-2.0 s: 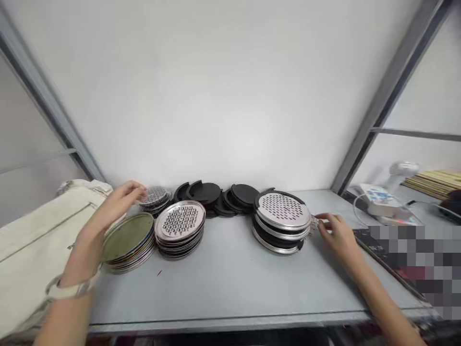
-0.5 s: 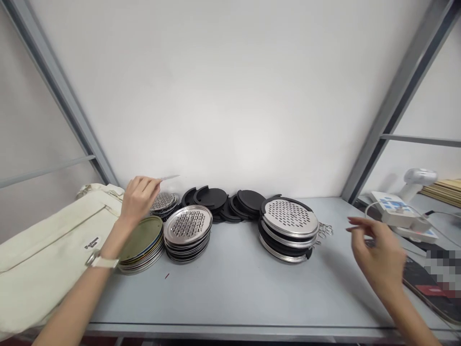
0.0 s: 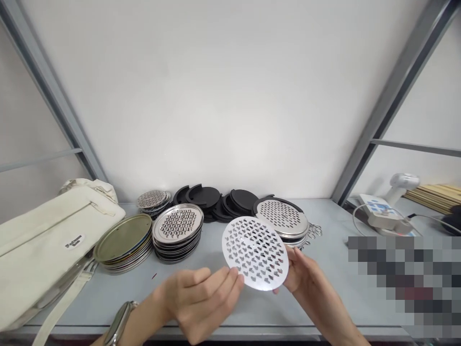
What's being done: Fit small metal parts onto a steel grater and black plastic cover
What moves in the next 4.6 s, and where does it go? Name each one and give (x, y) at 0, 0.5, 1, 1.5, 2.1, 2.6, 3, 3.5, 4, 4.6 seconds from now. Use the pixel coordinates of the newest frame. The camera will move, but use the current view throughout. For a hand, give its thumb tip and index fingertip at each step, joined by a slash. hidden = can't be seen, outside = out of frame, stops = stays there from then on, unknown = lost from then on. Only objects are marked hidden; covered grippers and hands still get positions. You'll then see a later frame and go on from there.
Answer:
small perforated steel disc: (255, 253) (239, 278) (241, 278) (242, 278) (260, 262) (246, 279) (244, 278) (240, 280) (240, 281) (240, 284)
olive-green round metal tray: (123, 237) (123, 237) (126, 233) (114, 226) (219, 275) (228, 284) (231, 283) stops
left hand: (228, 301)/(240, 285) (175, 275)/(182, 269) (133, 250)/(133, 247) (109, 247)/(111, 243) (217, 314)/(224, 314) (220, 311)/(224, 306) (204, 279)/(202, 265) (202, 277)/(203, 270) (207, 283)/(210, 290) (207, 282)/(210, 291)
right hand: (291, 246)/(264, 249) (260, 266)/(254, 285) (261, 268)/(257, 288) (262, 266)/(255, 284) (280, 258)/(278, 268) (263, 260)/(275, 285) (261, 262)/(278, 283) (259, 266)/(273, 286) (257, 268)/(267, 281) (259, 266)/(270, 282)

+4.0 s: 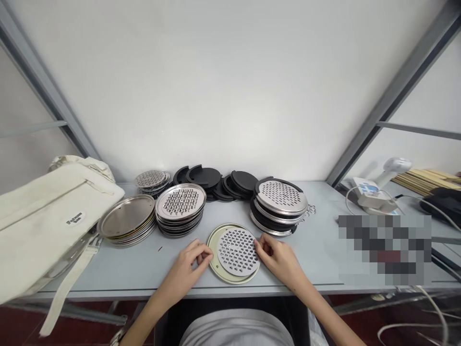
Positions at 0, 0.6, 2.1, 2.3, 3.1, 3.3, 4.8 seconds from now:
small perforated steel disc: (239, 252) (239, 254) (235, 251) (235, 250) (234, 250) (234, 250) (230, 250)
left hand: (210, 254)/(213, 260) (210, 253)/(213, 260) (210, 257)/(214, 262) (210, 257)/(213, 261) (210, 259)/(224, 252) (210, 259)/(223, 251) (235, 282)/(229, 232)
right hand: (255, 241)/(264, 252) (257, 240)/(266, 252) (244, 245)/(253, 235) (246, 244)/(251, 235) (246, 241)/(248, 239) (251, 236)/(248, 239) (239, 243)/(235, 227)

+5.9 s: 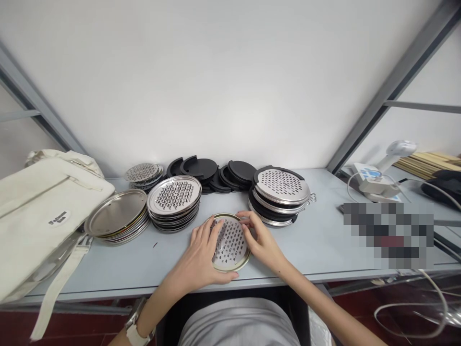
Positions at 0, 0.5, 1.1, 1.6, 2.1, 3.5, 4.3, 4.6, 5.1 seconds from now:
olive-green round metal tray: (227, 243) (229, 246) (228, 251) (226, 249) (224, 250) (227, 252) (223, 250) stops
left hand: (232, 275)/(225, 222) (237, 284)/(228, 223) (234, 289)/(233, 227) (234, 285)/(234, 229) (233, 281)/(234, 229) (233, 286)/(234, 230) stops
right hand: (244, 225)/(237, 217) (244, 227)/(237, 220) (241, 227)/(232, 225) (237, 232)/(231, 230) (236, 234)/(230, 228) (236, 228)/(231, 228) (236, 238)/(228, 231) (232, 242)/(226, 231) (231, 240)/(225, 230)

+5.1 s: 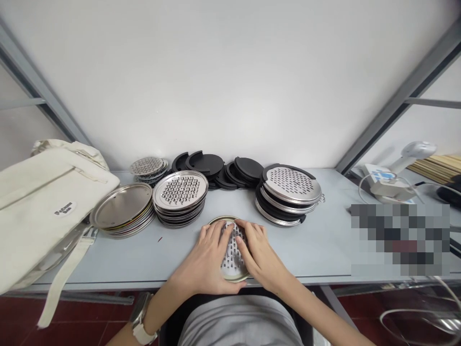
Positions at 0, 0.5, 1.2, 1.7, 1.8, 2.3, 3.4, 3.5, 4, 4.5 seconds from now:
left hand: (243, 283)/(241, 227) (241, 282)/(238, 233) (241, 283)/(238, 229) (243, 290)/(232, 223) (243, 291)/(232, 223) (242, 288)/(229, 222) (242, 286)/(229, 223) (242, 287)/(229, 224) (242, 291)/(230, 224) (212, 233)/(212, 212)

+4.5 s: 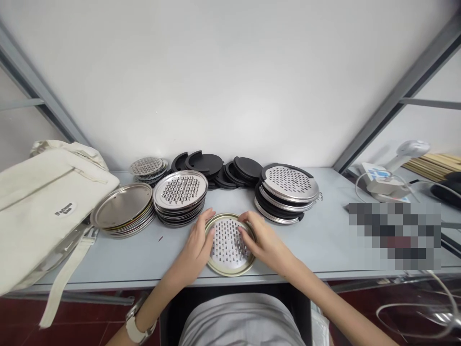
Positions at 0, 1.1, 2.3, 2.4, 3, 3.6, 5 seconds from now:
olive-green round metal tray: (230, 245) (236, 242) (241, 269) stops
perforated steel grater lid: (181, 190) (181, 190) (181, 188) (181, 188) (180, 179) (247, 232) (237, 238)
left hand: (212, 232)/(212, 211) (214, 232)/(217, 225) (186, 206)/(188, 204) (187, 206)/(188, 204) (173, 194)/(170, 193) (225, 213)/(223, 218) (217, 235)/(212, 234)
right hand: (243, 230)/(239, 228) (265, 243)/(255, 239) (265, 242)/(262, 245) (266, 241)/(263, 246) (265, 241)/(261, 242) (279, 226)/(268, 225) (258, 230)/(255, 222)

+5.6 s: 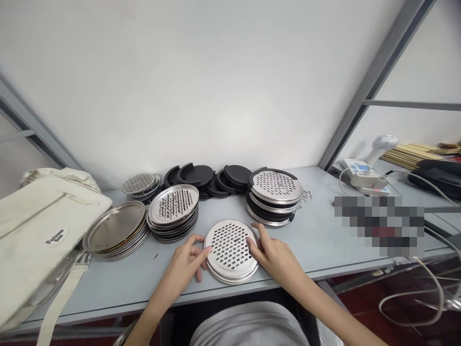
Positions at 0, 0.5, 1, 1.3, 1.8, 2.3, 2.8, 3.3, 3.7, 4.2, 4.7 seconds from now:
left hand: (211, 246)/(207, 243) (211, 248)/(207, 238) (217, 252)/(204, 236) (220, 286)/(206, 236) (223, 282)/(211, 238) (219, 258)/(216, 243) (217, 254)/(216, 243) (238, 264)/(241, 233) (231, 251)/(233, 220) (285, 267)/(288, 263) (304, 326)/(294, 319)
right hand: (250, 238)/(251, 229) (247, 252)/(246, 235) (241, 279)/(236, 256) (251, 238)/(249, 221) (249, 242)/(248, 225) (253, 243)/(246, 231) (254, 241)/(247, 232) (323, 201)/(317, 199) (305, 202)/(303, 202) (308, 192)/(307, 193) (307, 191)/(303, 191)

